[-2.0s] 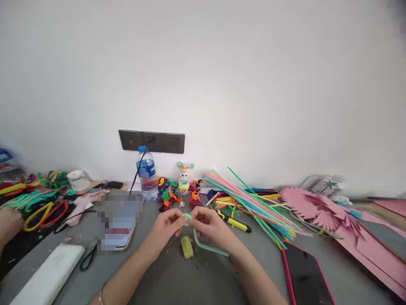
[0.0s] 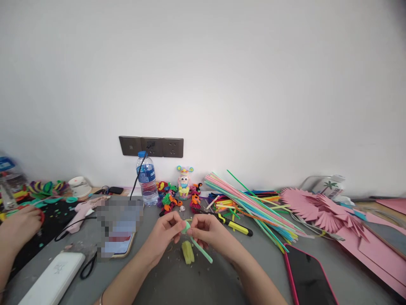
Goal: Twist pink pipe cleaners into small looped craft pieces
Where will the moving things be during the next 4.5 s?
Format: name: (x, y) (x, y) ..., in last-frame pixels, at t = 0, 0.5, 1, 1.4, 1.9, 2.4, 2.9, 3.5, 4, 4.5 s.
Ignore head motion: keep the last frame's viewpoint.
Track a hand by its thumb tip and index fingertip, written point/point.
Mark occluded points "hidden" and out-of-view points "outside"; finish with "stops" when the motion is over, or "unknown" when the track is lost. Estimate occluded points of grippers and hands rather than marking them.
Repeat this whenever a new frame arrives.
mint green coiled pipe cleaner: (187, 227) (191, 237) (188, 234) (184, 224) (184, 222) (185, 220) (193, 208) (187, 215) (189, 221) (188, 221)
left hand: (187, 218)/(180, 230) (194, 230)/(188, 239) (192, 224)/(187, 235) (183, 215)/(180, 226) (183, 215)/(182, 225) (184, 215)/(181, 227) (191, 221)/(191, 219) (183, 217)/(183, 224) (189, 224)/(188, 229) (190, 219)/(186, 226)
right hand: (186, 229)/(194, 235) (188, 236)/(198, 242) (189, 233)/(196, 235) (184, 230)/(192, 235) (181, 226)/(190, 233) (184, 222)/(188, 227) (194, 211)/(195, 215) (188, 218)/(192, 224) (190, 226)/(194, 231) (186, 226)/(196, 231)

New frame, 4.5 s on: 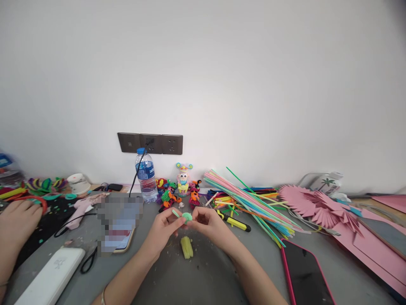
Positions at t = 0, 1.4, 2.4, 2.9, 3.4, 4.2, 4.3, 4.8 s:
mint green coiled pipe cleaner: (187, 217) (187, 223) (183, 216) (183, 216) (185, 220) (200, 202) (201, 200) (193, 212)
yellow-green pipe cleaner roll: (187, 247) (187, 247) (187, 247) (187, 247) (187, 247) (186, 249) (187, 248) (181, 214)
left hand: (189, 215)/(185, 222) (188, 221)/(176, 217) (184, 215)/(179, 212) (183, 215)/(178, 212) (186, 218)/(181, 217) (190, 266)/(193, 245) (186, 252)/(192, 246) (183, 217)/(180, 210)
right hand: (185, 222)/(194, 227) (189, 214)/(191, 220) (187, 215)/(186, 217) (188, 215)/(186, 217) (187, 218)/(189, 223) (203, 202)/(208, 211) (205, 200)/(211, 210) (194, 210)/(203, 218)

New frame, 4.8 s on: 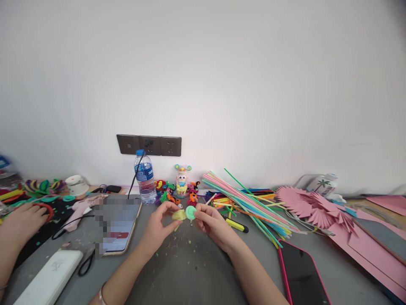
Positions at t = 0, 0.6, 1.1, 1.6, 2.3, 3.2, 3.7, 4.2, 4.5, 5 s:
mint green coiled pipe cleaner: (191, 213) (186, 214) (180, 218) (179, 222) (185, 223) (178, 215) (174, 214) (184, 232) (189, 221) (195, 224)
yellow-green pipe cleaner roll: (179, 215) (177, 216) (175, 219) (172, 221) hidden (171, 223) (169, 221) (175, 224) (179, 226) (174, 211)
left hand: (181, 218)/(179, 211) (182, 219)/(186, 211) (184, 222)/(183, 220) (183, 216)/(183, 226) (186, 222)/(187, 230) (178, 212)/(176, 224) (174, 208)/(176, 212) (188, 219)/(186, 227) (183, 212)/(186, 224) (181, 213)/(176, 209)
right hand: (192, 211)/(201, 219) (187, 214)/(194, 222) (182, 218)/(189, 225) (187, 211)/(189, 220) (188, 212)/(192, 219) (191, 211)/(195, 217) (184, 218)/(188, 219) (184, 219)/(184, 223) (192, 209)/(194, 215) (199, 218)/(193, 220)

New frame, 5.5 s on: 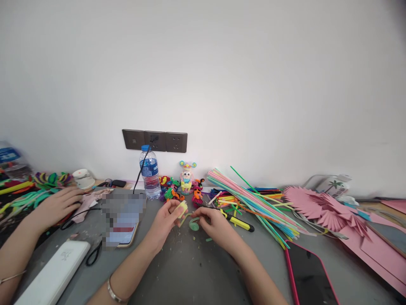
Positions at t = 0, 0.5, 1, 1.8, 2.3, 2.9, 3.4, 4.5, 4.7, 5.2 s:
mint green coiled pipe cleaner: (194, 225) (192, 222) (193, 219) (188, 215) (191, 237) (200, 239) stops
yellow-green pipe cleaner roll: (181, 208) (182, 210) (175, 211) (173, 215) (176, 207) (181, 207) (187, 213) hidden hidden hidden
bundle of pink and pastel pipe cleaners: (254, 205) (254, 205) (254, 205) (254, 205) (254, 205) (249, 199) (248, 201) (242, 208) stops
left hand: (185, 205)/(181, 209) (186, 207)/(179, 210) (188, 209)/(185, 208) (189, 213)/(187, 215) (188, 211)/(185, 204) (188, 209)/(189, 204) (191, 218)/(195, 209) (201, 218)/(208, 207) (201, 220)/(210, 208) (207, 214)/(213, 209)
right hand: (203, 219)/(192, 219) (195, 224)/(189, 220) (194, 215)/(193, 214) (190, 213)/(195, 217) (189, 223)/(196, 228) (239, 184)/(238, 178) (228, 190)/(224, 183) (222, 210)/(225, 211) (220, 209)/(222, 210) (215, 211)/(217, 212)

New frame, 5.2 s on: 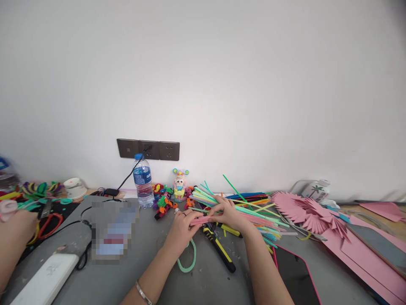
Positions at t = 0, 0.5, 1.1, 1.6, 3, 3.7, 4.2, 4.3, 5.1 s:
bundle of pink and pastel pipe cleaners: (233, 214) (233, 214) (233, 213) (234, 212) (245, 204) (244, 203) (253, 202) (253, 203) (246, 205)
left hand: (199, 222)/(205, 217) (199, 217)/(203, 220) (197, 216)/(201, 217) (195, 213)/(199, 208) (191, 212)/(194, 205) (196, 217)/(202, 219) (195, 213)/(195, 204) (197, 216)/(196, 204) (200, 221)/(193, 196)
right hand: (207, 219)/(209, 219) (207, 219)/(207, 211) (211, 200)/(209, 207) (208, 216)/(211, 214) (261, 186)/(254, 198) (243, 187)/(238, 193) (280, 187)/(273, 207) (280, 187)/(274, 208) (268, 183)/(268, 205)

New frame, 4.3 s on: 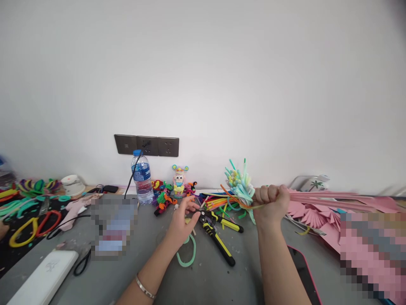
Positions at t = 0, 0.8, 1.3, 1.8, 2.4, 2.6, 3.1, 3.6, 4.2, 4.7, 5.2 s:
bundle of pink and pastel pipe cleaners: (252, 198) (245, 201) (241, 202) (242, 202) (241, 202) (241, 202) (241, 201) (242, 200) (232, 205) (218, 202) (215, 204)
left hand: (197, 212)/(196, 200) (199, 217)/(193, 192) (208, 239)/(223, 224) (205, 236)/(227, 230) (202, 232)/(224, 229) (199, 229)/(222, 226) (196, 226)/(219, 221) (200, 230)/(214, 218) (197, 217)/(195, 206) (187, 206)/(184, 202) (183, 203)/(185, 199)
right hand: (280, 182)/(274, 204) (268, 178)/(268, 200) (264, 178)/(261, 198) (270, 179)/(264, 199) (272, 179)/(264, 200) (272, 179)/(264, 200) (274, 179)/(265, 199) (274, 179)/(265, 200) (256, 177)/(253, 198) (225, 185)/(230, 197) (210, 201)/(211, 198)

